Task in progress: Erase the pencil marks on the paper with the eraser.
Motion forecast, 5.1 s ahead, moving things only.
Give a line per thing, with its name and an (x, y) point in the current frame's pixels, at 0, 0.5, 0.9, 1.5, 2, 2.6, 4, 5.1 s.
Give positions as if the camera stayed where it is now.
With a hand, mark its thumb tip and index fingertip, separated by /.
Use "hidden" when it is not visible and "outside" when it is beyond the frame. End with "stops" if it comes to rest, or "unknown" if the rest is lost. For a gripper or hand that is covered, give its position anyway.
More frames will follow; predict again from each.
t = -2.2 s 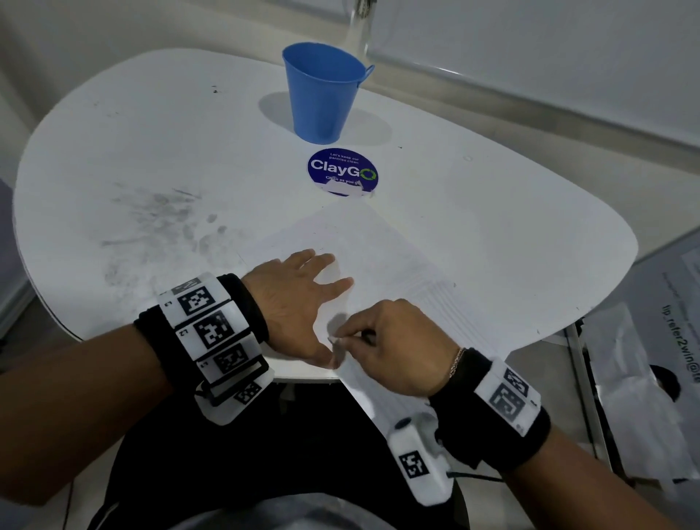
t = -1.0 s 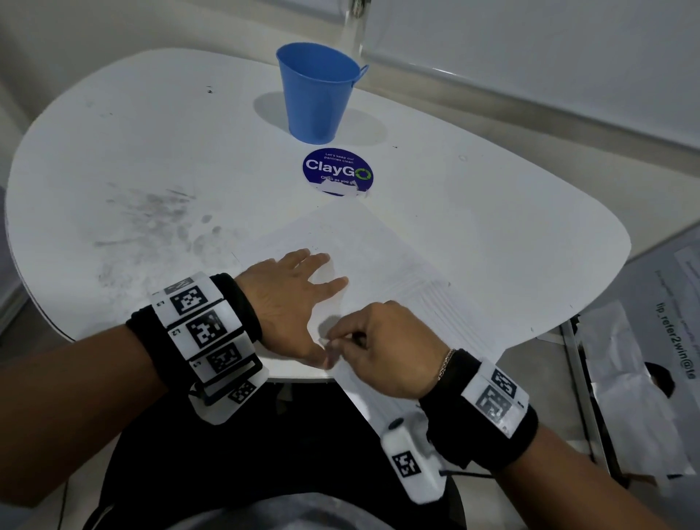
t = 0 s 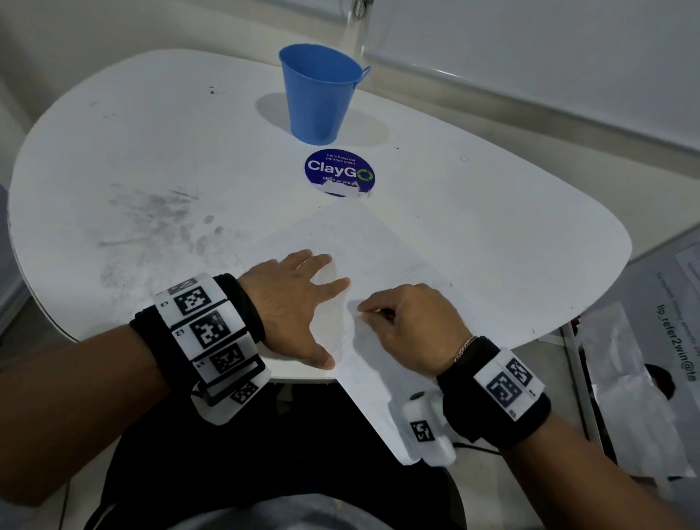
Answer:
small white eraser: (359, 314) (341, 338) (372, 299) (372, 302) (360, 316) (366, 312) (333, 350) (359, 322)
right hand: (362, 308)/(353, 309) (348, 329)/(337, 332) (381, 296)/(369, 296) (378, 299)/(368, 301) (365, 313)/(355, 318) (373, 308)/(362, 313) (341, 343)/(331, 347) (367, 317)/(355, 317)

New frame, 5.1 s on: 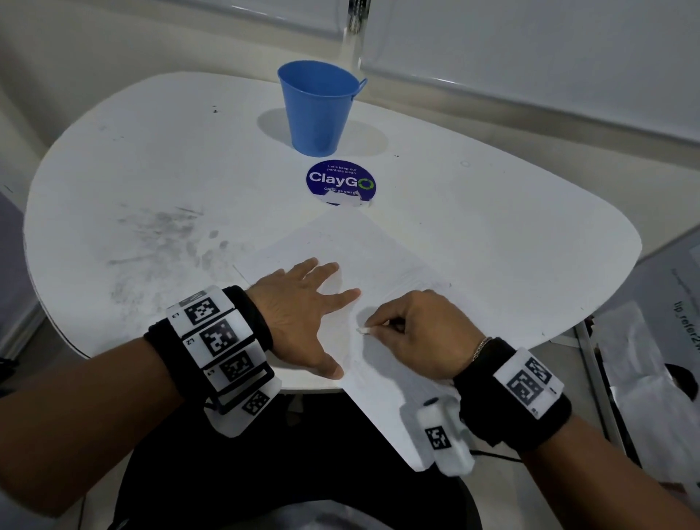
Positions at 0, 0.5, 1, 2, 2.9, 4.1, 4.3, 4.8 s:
small white eraser: (363, 330) (346, 352) (359, 336) (358, 334) (389, 295) (346, 315) (355, 305) (356, 326)
right hand: (371, 325)/(360, 325) (354, 344)/(344, 347) (365, 332)/(352, 334) (362, 331)/(353, 336) (393, 291)/(386, 293) (349, 311)/(345, 318) (359, 300)/(351, 302) (362, 323)/(356, 330)

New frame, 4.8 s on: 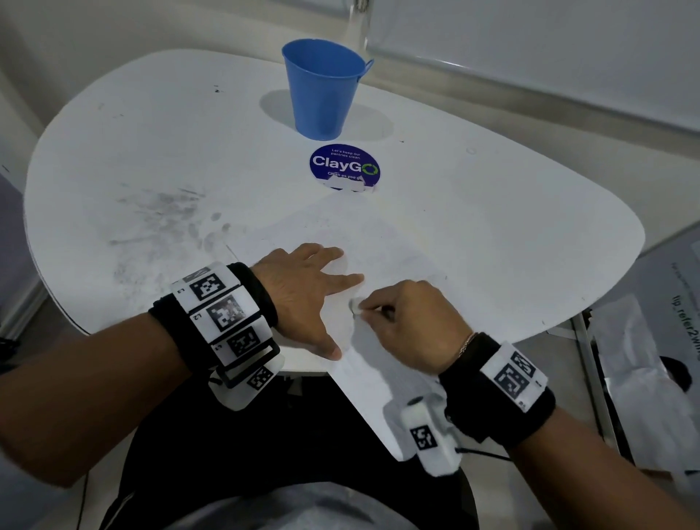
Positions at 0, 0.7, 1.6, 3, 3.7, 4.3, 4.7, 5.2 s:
small white eraser: (358, 310) (374, 295) (375, 288) (381, 293) (391, 290) (397, 275) (382, 276) (393, 262)
white sheet of paper: (362, 306) (361, 306) (359, 307) (360, 307) (340, 318) stops
left hand: (343, 349)/(363, 268) (341, 349)/(362, 268) (338, 351)/(361, 269) (338, 352)/(361, 269) (345, 345)/(359, 266) (348, 346)/(355, 265) (348, 348)/(350, 258) (348, 348)/(350, 257)
right hand: (364, 308)/(357, 314) (384, 289)/(376, 296) (385, 283)/(377, 292) (388, 292)/(380, 300) (401, 285)/(395, 289) (405, 270)/(396, 274) (390, 272)/(389, 285) (400, 260)/(394, 266)

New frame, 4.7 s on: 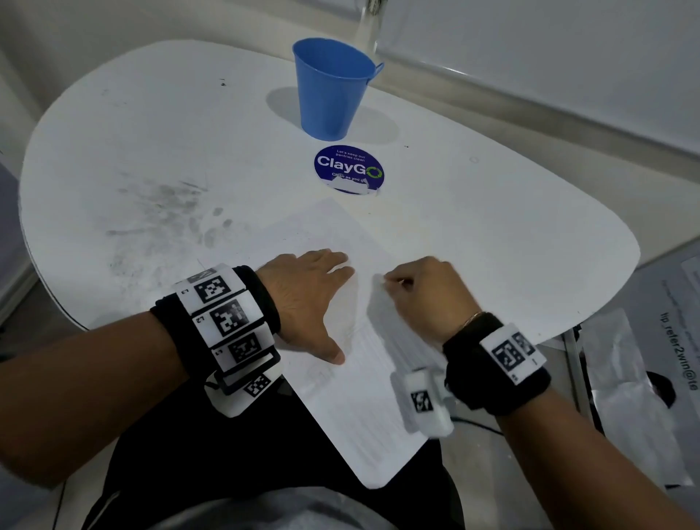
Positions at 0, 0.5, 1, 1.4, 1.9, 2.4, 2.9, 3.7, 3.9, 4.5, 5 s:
small white eraser: (383, 281) (395, 267) (377, 277) (383, 264) (373, 267) (353, 288) (382, 281) (403, 275) (391, 274) (390, 272) (388, 269)
left hand: (346, 352)/(352, 261) (347, 351)/(352, 260) (345, 351)/(348, 264) (345, 352)/(350, 263) (344, 351)/(341, 267) (345, 349)/(343, 258) (345, 352)/(342, 261) (344, 354)/(357, 266) (343, 355)/(365, 271) (350, 354)/(357, 267) (349, 354)/(355, 266)
right hand: (392, 277)/(390, 290) (402, 266)/(395, 271) (385, 274)/(377, 280) (390, 263)/(383, 272) (377, 265)/(371, 272) (359, 284)/(357, 298) (388, 278)/(381, 286) (409, 272)/(400, 279) (398, 270)/(392, 279) (393, 270)/(389, 276) (395, 267)/(387, 274)

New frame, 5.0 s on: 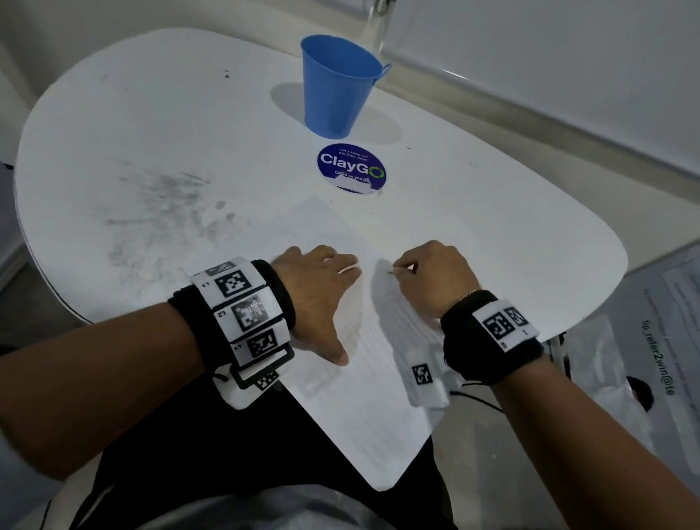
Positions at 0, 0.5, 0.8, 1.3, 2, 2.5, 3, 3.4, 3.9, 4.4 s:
small white eraser: (390, 269) (381, 274) (385, 267) (371, 291) (392, 278) (385, 287) (367, 305) (395, 282) (376, 298) (380, 292)
right hand: (398, 267)/(389, 274) (388, 269)/(381, 275) (389, 264)/(381, 269) (381, 284)/(374, 294) (397, 274)/(388, 282) (393, 283)/(384, 291) (375, 302)/(371, 316) (403, 278)/(393, 287) (389, 293)/(380, 306) (388, 290)/(380, 303)

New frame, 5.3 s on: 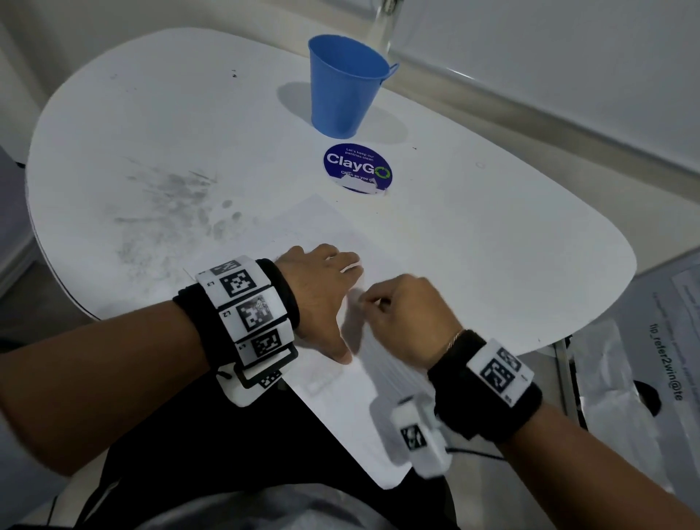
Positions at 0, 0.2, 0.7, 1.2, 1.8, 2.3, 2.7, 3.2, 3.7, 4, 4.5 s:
small white eraser: (359, 303) (383, 281) (372, 293) (356, 315) (361, 309) (376, 283) (364, 290) (364, 282) (360, 306) (390, 294) (388, 294)
white sheet of paper: (340, 322) (339, 321) (340, 320) (339, 322) (340, 321) (341, 322) (341, 321) (342, 322) (340, 311) (364, 299) (364, 299)
left hand: (353, 353)/(355, 270) (355, 353)/(356, 268) (354, 353)/(357, 267) (352, 352)/(357, 265) (352, 353)/(359, 265) (354, 353)/(354, 264) (353, 352)/(357, 261) (354, 353)/(355, 268) (351, 339)/(356, 246) (333, 233)/(335, 205) (349, 223)/(340, 229)
right hand: (366, 298)/(358, 315) (387, 276)/(377, 286) (381, 290)/(370, 298) (365, 310)/(355, 321) (372, 303)/(364, 315) (384, 280)/(376, 293) (374, 286)/(366, 298) (374, 279)/(364, 290) (367, 297)/(361, 301) (397, 289)/(395, 302) (400, 292)/(399, 310)

